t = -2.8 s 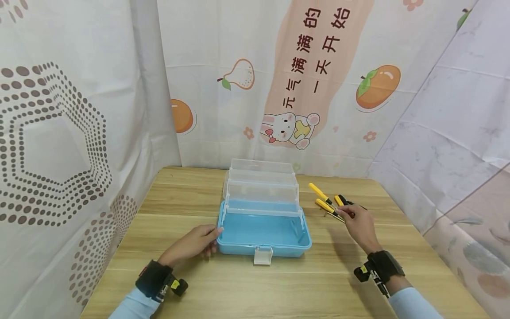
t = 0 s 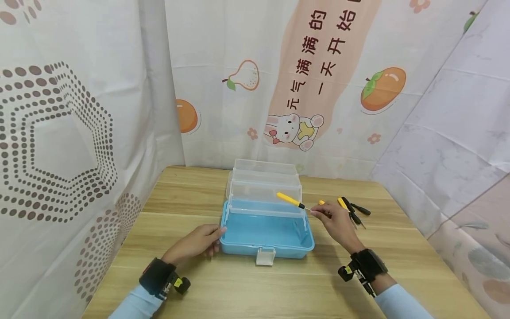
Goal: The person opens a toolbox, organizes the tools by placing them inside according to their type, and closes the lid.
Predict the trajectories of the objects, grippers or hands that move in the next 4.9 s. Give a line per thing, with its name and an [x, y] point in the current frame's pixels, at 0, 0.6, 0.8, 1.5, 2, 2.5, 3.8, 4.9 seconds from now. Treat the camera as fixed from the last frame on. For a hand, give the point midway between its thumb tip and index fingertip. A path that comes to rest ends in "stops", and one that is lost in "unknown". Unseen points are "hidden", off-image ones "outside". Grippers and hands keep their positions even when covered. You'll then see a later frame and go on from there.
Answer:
yellow-handled screwdriver: [294, 202] [288, 206] [287, 206] [280, 209] stops
right hand: [318, 214] [312, 215] [311, 214] [304, 213] [306, 211] [352, 218] [365, 228] [366, 228]

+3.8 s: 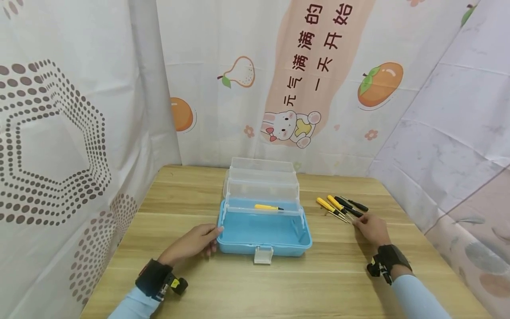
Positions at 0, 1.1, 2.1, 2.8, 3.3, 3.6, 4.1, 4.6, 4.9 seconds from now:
yellow-handled screwdriver: [339, 206] [340, 207] [336, 203] [333, 200] [330, 199] [330, 199] [326, 197] [323, 196] [323, 196]
right hand: [363, 225] [364, 225] [359, 220] [356, 218] [353, 217] [352, 216] [349, 213] stops

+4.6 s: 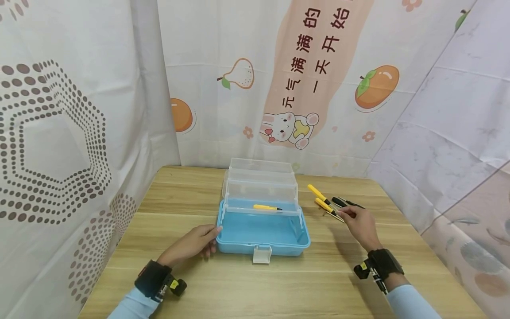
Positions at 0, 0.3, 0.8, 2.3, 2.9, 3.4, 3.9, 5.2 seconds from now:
yellow-handled screwdriver: [321, 196] [320, 196] [317, 196] [309, 196] [304, 196] [295, 197] [288, 199] [276, 204]
right hand: [344, 213] [343, 212] [340, 212] [333, 211] [328, 211] [321, 211] [314, 212] [304, 209]

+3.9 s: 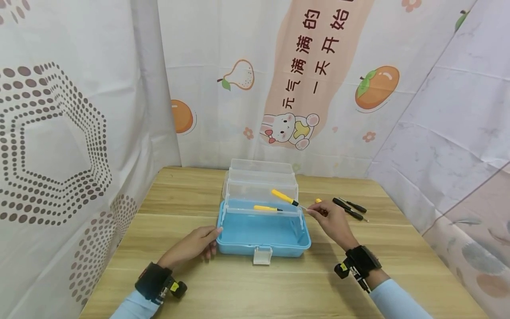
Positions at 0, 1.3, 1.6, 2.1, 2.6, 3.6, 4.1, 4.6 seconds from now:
yellow-handled screwdriver: [288, 199] [276, 205] stops
yellow-handled screwdriver: [319, 200] [319, 200] [319, 200] [319, 200] [319, 200] [330, 207] [335, 205] [342, 204]
right hand: [314, 212] [304, 210] [302, 211] [321, 207] [353, 226] [347, 226] [351, 223] [357, 222]

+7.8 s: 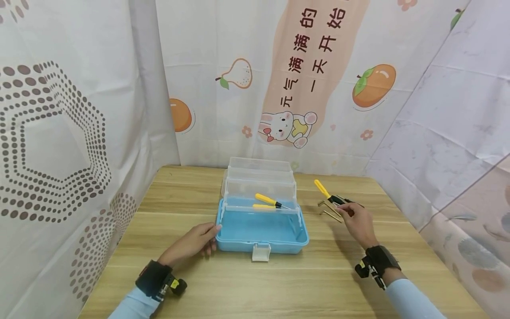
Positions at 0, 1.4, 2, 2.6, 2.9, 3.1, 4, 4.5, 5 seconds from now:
yellow-handled screwdriver: [327, 194] [320, 193] [317, 193] [313, 191] [310, 192] [308, 192] [297, 194] [291, 194] [281, 194]
right hand: [344, 211] [338, 209] [335, 208] [331, 207] [327, 208] [325, 207] [316, 209] [310, 208] [302, 206]

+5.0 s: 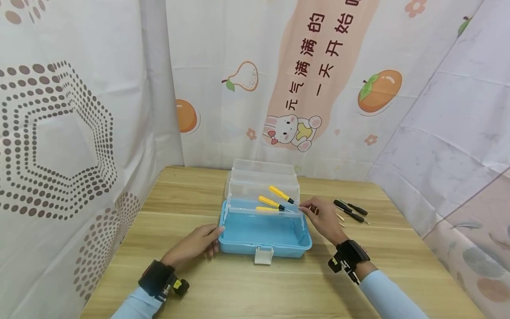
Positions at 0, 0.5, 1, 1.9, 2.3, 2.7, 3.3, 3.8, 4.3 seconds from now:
right hand: [306, 209] [301, 209] [299, 211] [364, 220] [366, 222] [361, 219] [346, 227] [347, 228] [351, 231]

